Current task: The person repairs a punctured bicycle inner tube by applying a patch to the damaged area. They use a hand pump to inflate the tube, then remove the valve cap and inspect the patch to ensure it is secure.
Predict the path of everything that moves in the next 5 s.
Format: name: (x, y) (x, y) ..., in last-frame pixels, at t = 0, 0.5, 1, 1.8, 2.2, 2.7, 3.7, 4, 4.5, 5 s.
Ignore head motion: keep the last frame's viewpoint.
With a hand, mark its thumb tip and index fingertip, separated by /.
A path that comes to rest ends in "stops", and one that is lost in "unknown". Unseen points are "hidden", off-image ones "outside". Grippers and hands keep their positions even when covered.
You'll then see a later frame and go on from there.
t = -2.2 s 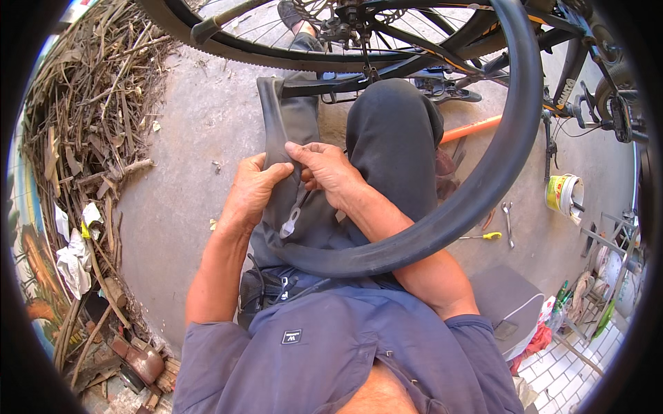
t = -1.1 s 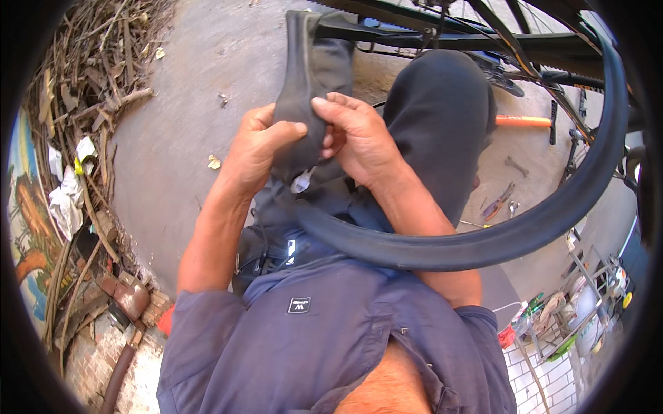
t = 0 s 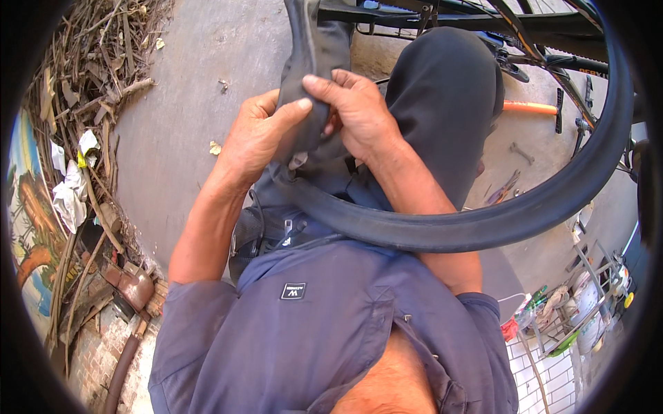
black bicycle inner tube: (363, 225) (359, 228) (357, 236) (367, 235) (377, 235) (362, 229) (365, 227) (360, 224) (359, 219) (357, 218)
left hand: (306, 104)/(316, 105) (315, 142)/(320, 127) (303, 120)/(306, 116) (285, 45)/(300, 58) (304, 57)/(309, 56) (294, 112)/(306, 101) (206, 180)/(222, 173) (167, 218)/(180, 206) (207, 186)/(214, 165) (344, 36)/(353, 35)
right hand: (309, 78)/(314, 90) (333, 62)/(331, 70) (316, 71)/(314, 86) (282, 174)/(285, 177) (294, 177)/(307, 185) (316, 91)/(305, 104) (333, 43)/(301, 58) (378, 19)/(350, 24) (376, 29)/(372, 32) (386, 28)/(373, 31)

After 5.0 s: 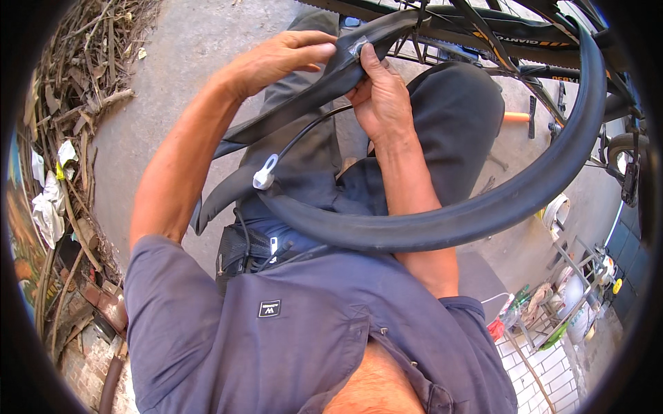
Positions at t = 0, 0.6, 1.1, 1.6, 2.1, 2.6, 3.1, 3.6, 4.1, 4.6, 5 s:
black bicycle inner tube: (342, 230) (342, 232) (343, 228) (345, 228) (345, 229) (345, 232) (347, 226) (349, 217) stops
left hand: (332, 52)/(338, 51) (329, 65)/(329, 65) (344, 66)/(342, 64) (353, 60)/(352, 60) (349, 56)/(348, 58) (347, 56)/(343, 60) (347, 48)/(352, 51) (344, 56)/(354, 52) (352, 53)/(356, 51) (359, 44)/(359, 53) (356, 43)/(360, 55)
right hand: (371, 45)/(358, 48) (357, 52)/(347, 53) (359, 55)/(355, 53) (369, 50)/(363, 54) (361, 55)/(357, 55) (358, 63)/(354, 68) (373, 57)/(365, 55) (381, 56)/(369, 57) (378, 57)/(367, 60) (380, 58)/(392, 60) (359, 69)/(371, 57)

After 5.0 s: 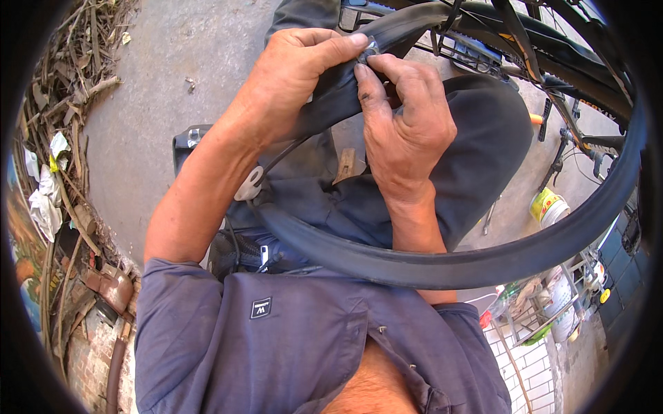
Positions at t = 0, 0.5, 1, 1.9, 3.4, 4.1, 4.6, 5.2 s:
left hand: (359, 42)/(364, 57) (347, 46)/(357, 59) (351, 49)/(353, 55) (358, 47)/(365, 56) (362, 45)/(372, 58) (363, 45)/(377, 55) (371, 49)/(381, 63) (373, 51)/(381, 66)
right hand: (362, 75)/(378, 63) (369, 69)/(378, 69) (384, 62)/(381, 65) (398, 64)/(378, 64) (399, 82)/(390, 73) (404, 87)/(390, 76) (406, 88)/(389, 76) (403, 93)/(387, 74)

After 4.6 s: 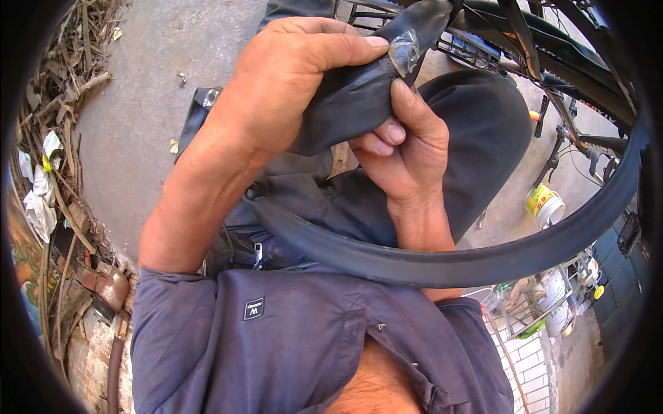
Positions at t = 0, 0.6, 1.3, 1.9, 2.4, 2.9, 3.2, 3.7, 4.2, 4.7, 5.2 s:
left hand: (370, 43)/(380, 58) (372, 45)/(380, 61) (388, 58)/(382, 39) (390, 65)/(386, 42) (354, 62)/(353, 53) (347, 63)/(348, 48) (337, 64)/(339, 49) (339, 66)/(360, 45) (379, 33)/(361, 30) (362, 30)/(362, 49) (368, 35)/(375, 45)
right hand: (406, 85)/(389, 72) (402, 90)/(386, 70) (400, 81)/(377, 69) (385, 81)/(380, 70) (378, 87)/(371, 78) (379, 82)/(369, 73) (370, 76)/(360, 74) (374, 80)/(360, 76) (379, 71)/(364, 74) (401, 59)/(386, 57) (404, 65)/(393, 63)

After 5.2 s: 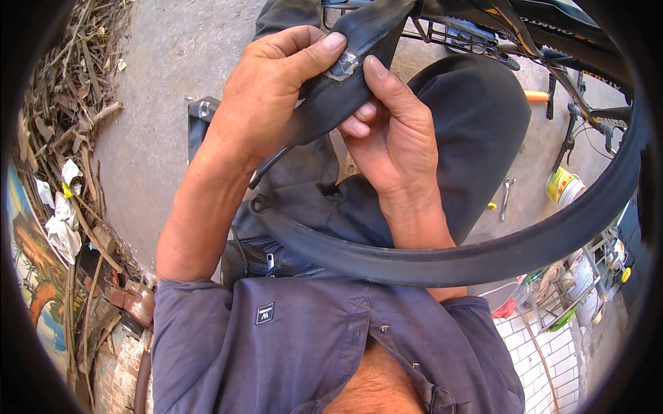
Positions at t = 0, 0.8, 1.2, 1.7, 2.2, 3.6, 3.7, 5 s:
black bicycle inner tube: (337, 259) (344, 247) (335, 247) (314, 235) (320, 229) (321, 229) (321, 229) (333, 227)
left hand: (337, 41)/(349, 50) (190, 97)/(193, 104) (181, 118)/(190, 122) (166, 178)/(178, 170) (192, 193)/(196, 183) (209, 176)/(213, 165) (209, 175)/(213, 164) (195, 156)/(195, 154)
right hand: (378, 64)/(368, 64) (371, 61)/(365, 59) (385, 35)/(381, 35) (364, 43)/(366, 44) (343, 52)/(350, 52) (346, 41)/(347, 51) (346, 41)/(347, 51) (334, 71)/(339, 70)

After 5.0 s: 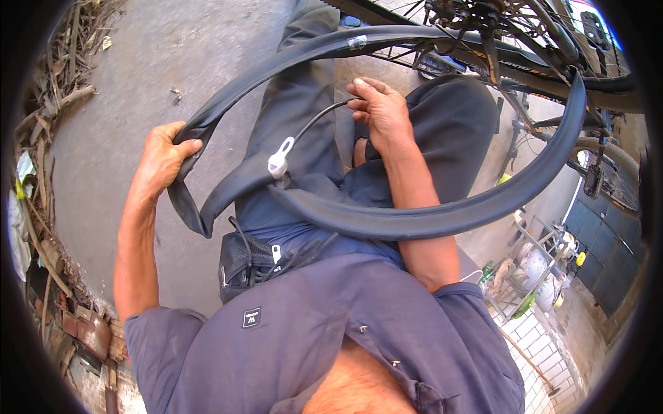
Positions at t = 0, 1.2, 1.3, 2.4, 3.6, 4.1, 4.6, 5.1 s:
black bicycle inner tube: (344, 220) (343, 221) (340, 220) (337, 196) (331, 192) (345, 206) (333, 203) (330, 203)
orange hand pump: hidden (494, 123) (494, 123) (439, 113) (460, 141) (502, 182) (538, 210) (564, 246)
left hand: (198, 144)/(197, 143) (192, 119)/(194, 114) (192, 117)/(193, 115) (181, 121)/(180, 116) (195, 118)/(194, 112) (207, 110)/(201, 110) (224, 104)/(218, 106) (222, 106)/(219, 107)
right hand: (358, 81)/(356, 82) (516, 156)/(505, 149) (511, 157)/(504, 153) (433, 110)/(431, 119) (448, 130)/(445, 135) (498, 168)/(500, 170) (552, 193)/(554, 198) (594, 268)/(595, 268)

